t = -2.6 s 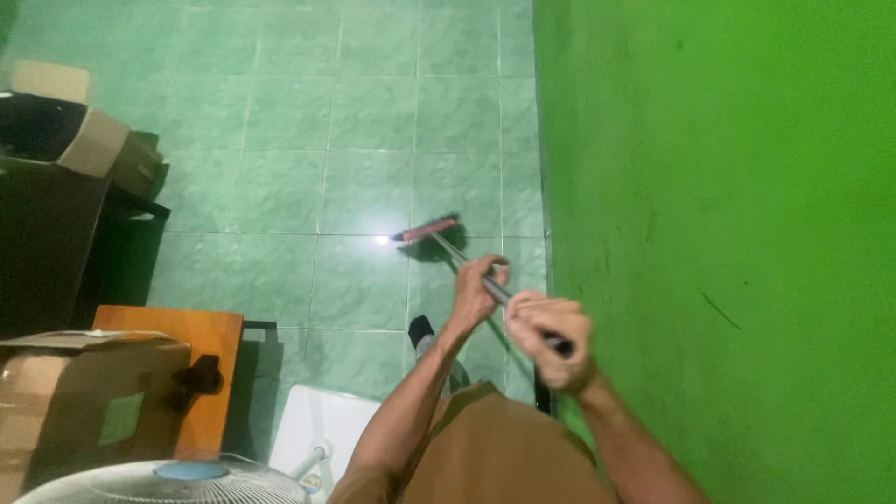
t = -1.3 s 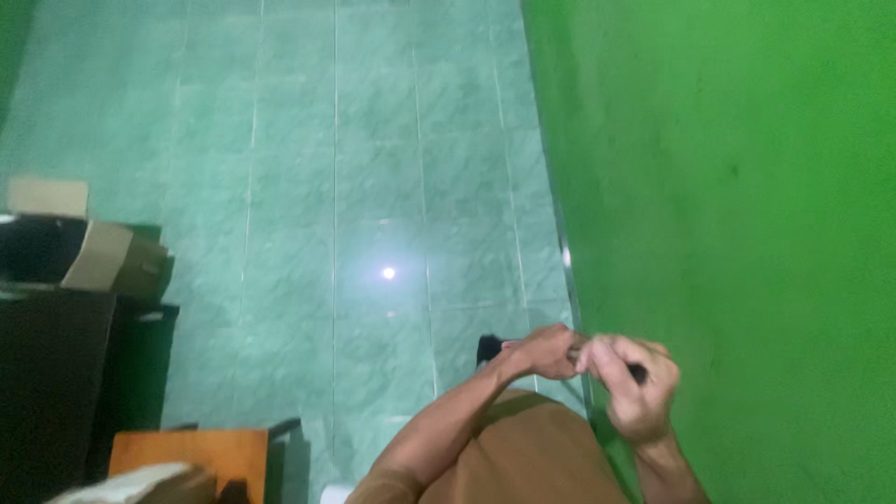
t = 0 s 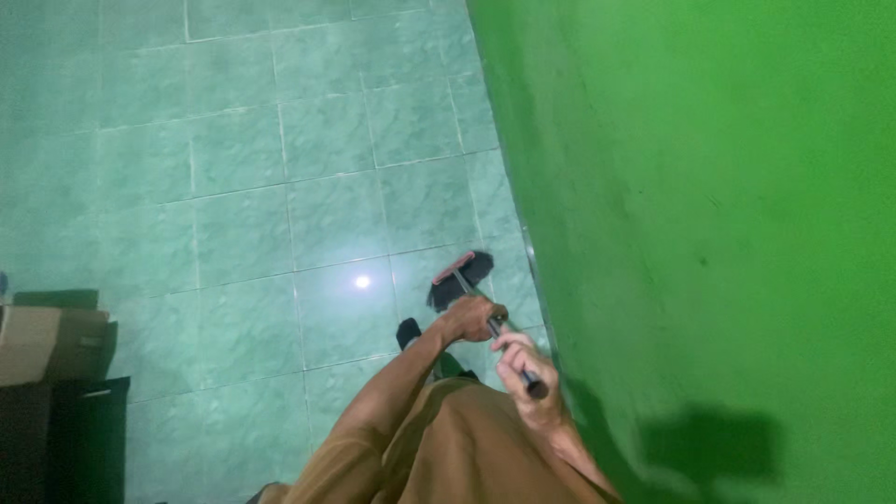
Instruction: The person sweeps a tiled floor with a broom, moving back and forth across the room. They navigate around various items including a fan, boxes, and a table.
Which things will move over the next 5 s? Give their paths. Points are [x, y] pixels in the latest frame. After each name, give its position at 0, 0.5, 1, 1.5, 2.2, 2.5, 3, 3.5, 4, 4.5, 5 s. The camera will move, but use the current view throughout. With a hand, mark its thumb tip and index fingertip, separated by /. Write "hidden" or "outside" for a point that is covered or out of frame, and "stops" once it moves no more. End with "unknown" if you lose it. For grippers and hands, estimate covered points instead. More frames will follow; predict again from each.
broom with pink head and gray handle: [469, 290] [368, 191] [473, 249] [412, 119] [428, 116] [399, 39] [429, 49] outside [446, 1] outside outside
left hand: [496, 330]/[500, 319] [426, 229]/[428, 222] [490, 297]/[507, 280] [459, 168]/[462, 165] [456, 171]/[464, 167] [444, 103]/[448, 96] [455, 105]/[454, 105] [418, 23]/[426, 17] [463, 57]/[464, 59] outside outside
right hand: [501, 364]/[516, 379] [452, 262]/[446, 280] [455, 237]/[457, 257] [466, 173]/[459, 184] [466, 133]/[463, 147] [443, 63]/[442, 81] outside [446, 18]/[441, 32] outside outside outside

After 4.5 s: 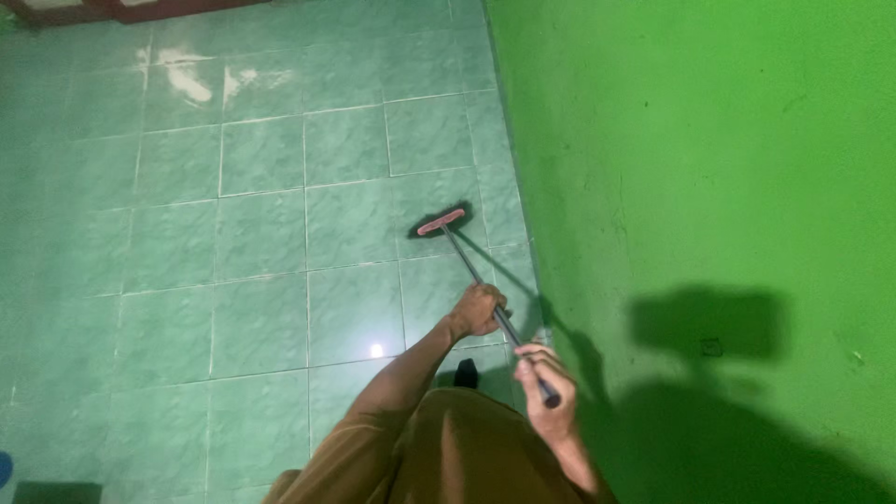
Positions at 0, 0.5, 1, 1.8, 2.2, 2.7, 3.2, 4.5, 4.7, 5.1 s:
broom with pink head and gray handle: [473, 274] [562, 347] [438, 193] [394, 148] [412, 95] [422, 93] [395, 11] [297, 59] outside outside
left hand: [505, 316]/[497, 312] [565, 359]/[576, 358] [459, 250]/[467, 242] [431, 197]/[437, 188] [464, 140]/[472, 129] [463, 134]/[465, 133] [438, 64]/[447, 53] [330, 94]/[333, 105] [329, 24]/[330, 30] outside
right hand: [521, 361]/[516, 376] [571, 337]/[574, 362] [459, 264]/[466, 278] [407, 194]/[412, 206] [454, 102]/[456, 116] [462, 87]/[465, 101] outside/[466, 10] outside outside outside

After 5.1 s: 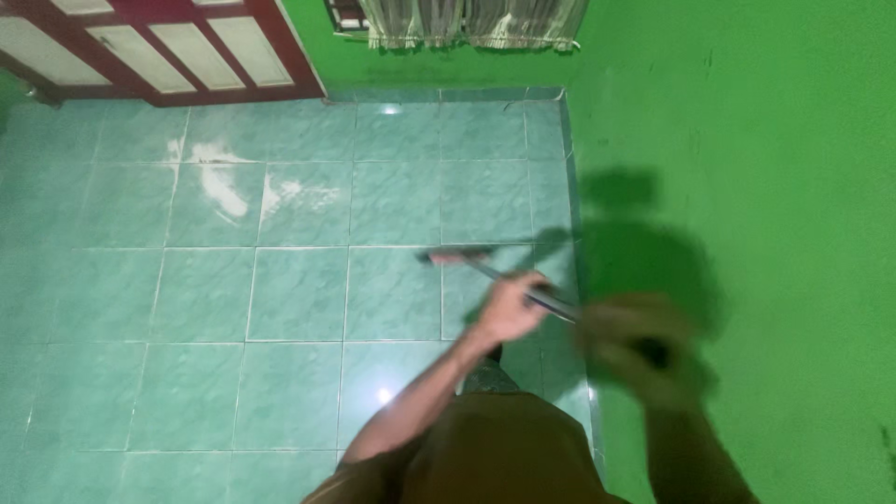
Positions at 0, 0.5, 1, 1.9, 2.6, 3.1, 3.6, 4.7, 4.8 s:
broom with pink head and gray handle: [525, 291] [527, 275] [499, 201] [363, 172] [455, 107] [491, 40] [488, 36] [294, 42] [265, 36]
left hand: [545, 301]/[548, 297] [542, 308]/[550, 291] [534, 234]/[538, 218] [416, 193]/[416, 192] [494, 149]/[492, 145] [531, 77]/[537, 71] [540, 49]/[536, 43] [353, 56]/[353, 61] [326, 52]/[319, 59]
right hand: [577, 343]/[582, 348] [588, 312]/[617, 325] [599, 227]/[594, 243] [473, 148]/[467, 167] [539, 64]/[537, 78] outside/[552, 7] outside/[529, 17] outside outside

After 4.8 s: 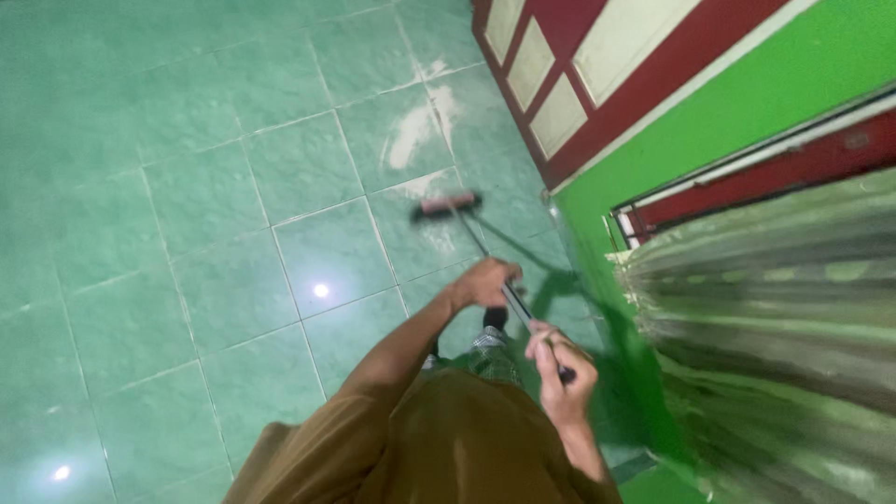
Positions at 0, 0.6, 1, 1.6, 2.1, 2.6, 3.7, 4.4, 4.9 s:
broom with pink head and gray handle: [484, 253] [442, 385] [456, 343] [394, 492] outside outside [173, 500] outside outside
left hand: [519, 293]/[510, 283] [464, 328]/[463, 332] [474, 303]/[470, 301] [425, 402]/[418, 400] [383, 470]/[375, 463] [340, 449]/[332, 436] [236, 419]/[217, 400] [86, 434]/[84, 415] outside
right hand: [542, 343]/[543, 368] [479, 240]/[483, 256] [482, 303]/[490, 312] [414, 397]/[440, 412] outside outside [134, 379]/[160, 397] outside outside

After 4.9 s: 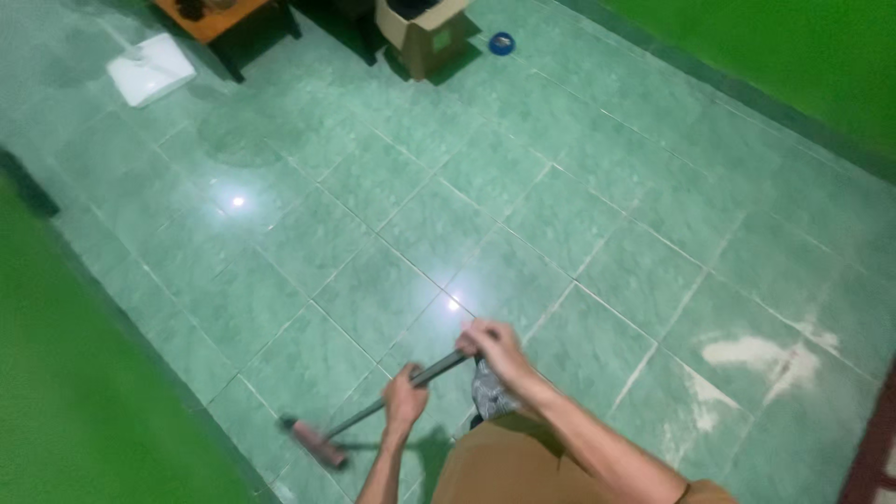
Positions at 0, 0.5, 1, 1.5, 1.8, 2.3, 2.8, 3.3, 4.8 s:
broom with pink head and gray handle: [381, 403] [470, 253] [360, 257] [308, 253] [299, 106] [229, 234] [235, 42] [171, 115] [109, 126]
left hand: [421, 376]/[422, 365] [493, 272]/[496, 258] [409, 253]/[402, 235] [350, 247]/[351, 235] [318, 144]/[321, 119] [278, 229]/[277, 224] [292, 79]/[290, 73] [234, 125]/[232, 123] [171, 145]/[163, 147]
right hand: [465, 323]/[466, 343] [433, 283]/[460, 292] [431, 162]/[440, 181] [328, 184]/[338, 202] [248, 172]/[282, 166] [268, 133]/[274, 150] [208, 35]/[212, 32] [208, 8]/[215, 18] [139, 43]/[143, 59]

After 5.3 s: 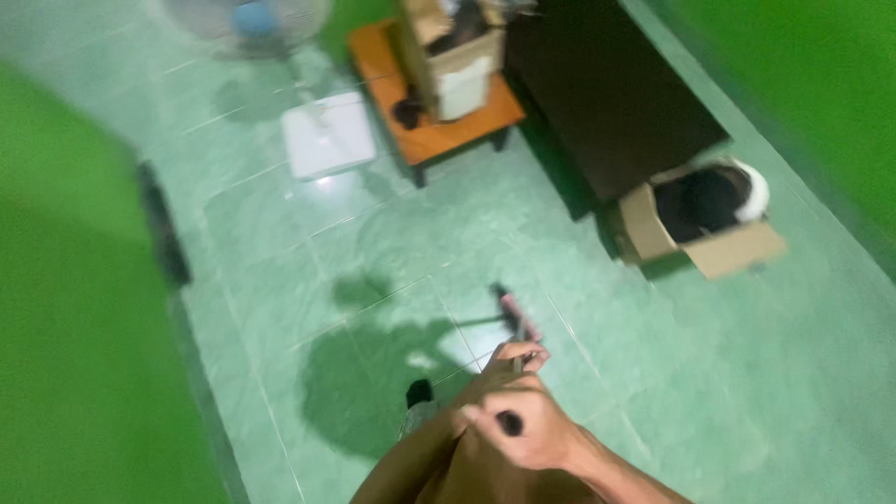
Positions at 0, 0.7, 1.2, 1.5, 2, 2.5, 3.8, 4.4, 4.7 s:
broom with pink head and gray handle: [519, 337] [380, 343] outside outside outside outside outside outside outside
left hand: [516, 383]/[532, 358] [423, 371]/[427, 364] outside outside outside outside outside outside outside
right hand: [473, 409]/[505, 426] [482, 399]/[467, 406] outside outside outside outside outside outside outside

